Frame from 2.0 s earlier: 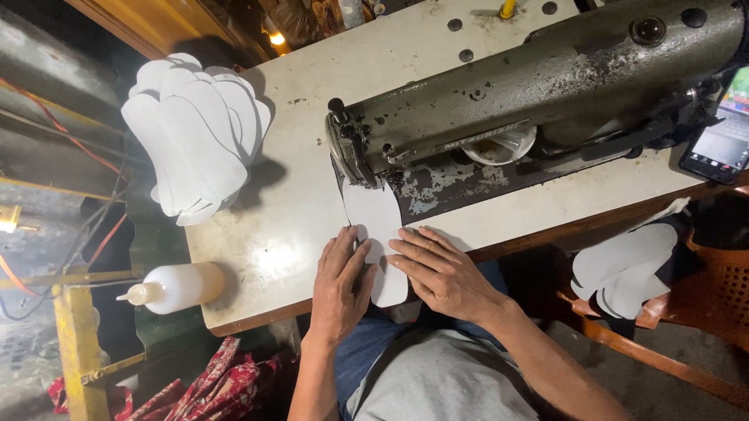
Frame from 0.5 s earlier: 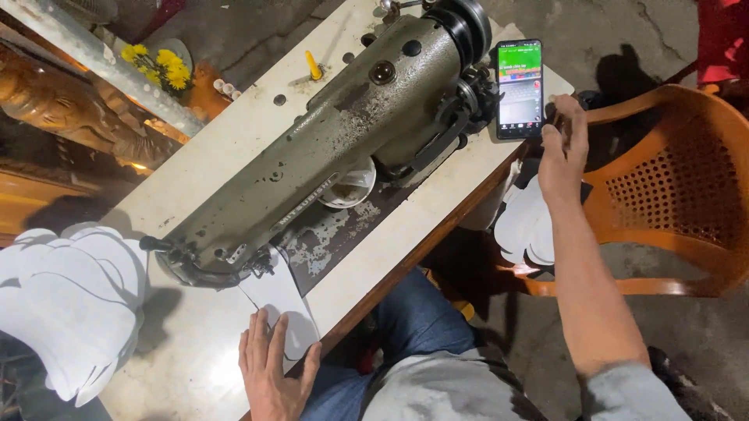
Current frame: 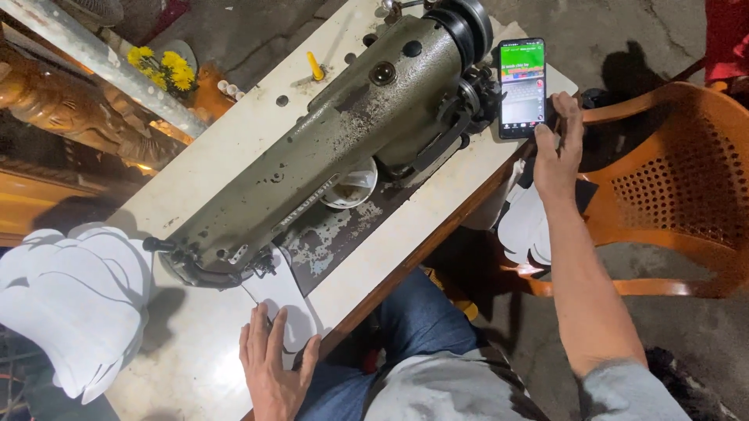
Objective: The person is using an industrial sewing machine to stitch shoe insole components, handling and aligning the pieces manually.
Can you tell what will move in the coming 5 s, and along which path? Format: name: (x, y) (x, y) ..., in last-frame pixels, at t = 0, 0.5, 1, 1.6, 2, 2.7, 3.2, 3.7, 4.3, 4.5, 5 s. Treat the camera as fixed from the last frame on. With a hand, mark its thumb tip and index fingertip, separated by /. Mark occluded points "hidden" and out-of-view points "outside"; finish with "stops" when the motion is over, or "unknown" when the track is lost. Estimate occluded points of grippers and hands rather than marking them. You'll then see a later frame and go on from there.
white shoe insole piece: (282, 299) (281, 293) (273, 297) (275, 287) (273, 287) (260, 286) (265, 282) (260, 283) (233, 319) (247, 313) (270, 317)
left hand: (317, 341)/(282, 311) (314, 329)/(281, 305) (309, 325)/(265, 297) (304, 318)/(254, 281) (302, 310)/(250, 281) (278, 299)/(247, 265) (281, 295)/(245, 286) (273, 293)/(235, 260) (294, 326)/(252, 308) (304, 332)/(263, 314) (338, 344)/(288, 317)
right hand: (543, 128)/(560, 98) (542, 127)/(561, 99) (548, 131)/(556, 104) (552, 130)/(570, 99) (546, 131)/(566, 100) (543, 129)/(541, 128) (544, 134)/(563, 103) (546, 133)/(563, 105) (546, 134)/(565, 107) (548, 132)/(567, 104) (554, 129)/(567, 100)

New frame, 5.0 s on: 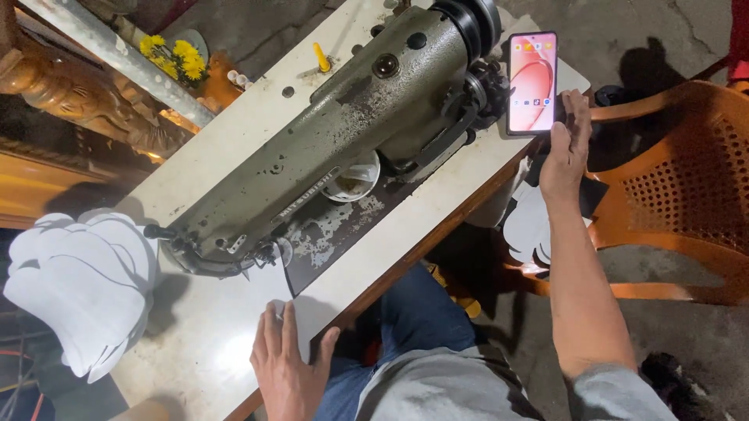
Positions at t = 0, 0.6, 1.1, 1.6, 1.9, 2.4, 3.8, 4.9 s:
white shoe insole piece: (269, 304) (288, 302) (287, 296) (286, 290) (284, 287) (282, 282) (274, 265) (270, 261)
left hand: (335, 333)/(287, 304) (337, 338)/(307, 311) (330, 334)/(309, 308) (327, 325)/(302, 301) (321, 322)/(298, 300) (314, 316)/(292, 297) (257, 293)/(248, 277) (235, 278)/(229, 267)
right hand: (561, 123)/(576, 94) (556, 126)/(570, 98) (557, 120)/(573, 96) (536, 114)/(580, 89) (545, 114)/(580, 89) (525, 121)/(581, 88) (562, 120)/(593, 90) (501, 166)/(529, 141)

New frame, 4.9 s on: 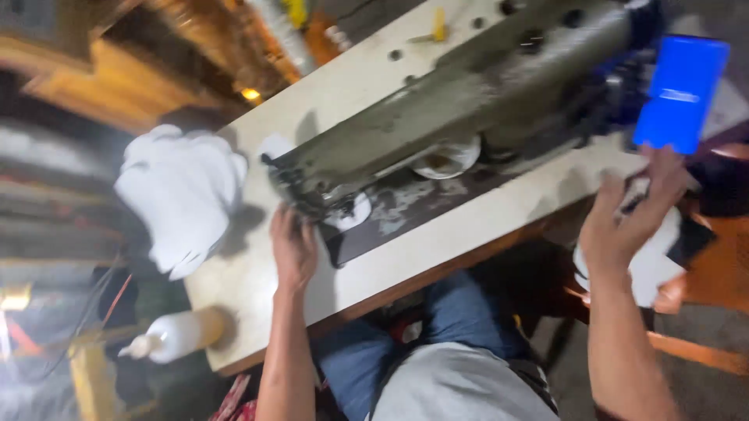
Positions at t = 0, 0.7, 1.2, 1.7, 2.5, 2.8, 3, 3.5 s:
white shoe insole piece: (339, 214) (287, 211) (298, 261) (322, 273) (342, 267) (357, 274) (362, 271) (364, 259)
left hand: (305, 220)/(302, 208) (290, 229)/(286, 216) (327, 287)/(309, 263) (356, 308)/(335, 274) (350, 276)/(347, 255) (364, 286)/(354, 255) (368, 284)/(355, 251) (395, 315)/(372, 269)
right hand: (619, 176)/(667, 155) (377, 243)/(370, 218) (380, 253)/(370, 226) (357, 265)/(344, 250) (381, 255)/(363, 252) (373, 264)/(364, 254) (373, 268)/(367, 253) (378, 255)/(371, 246)

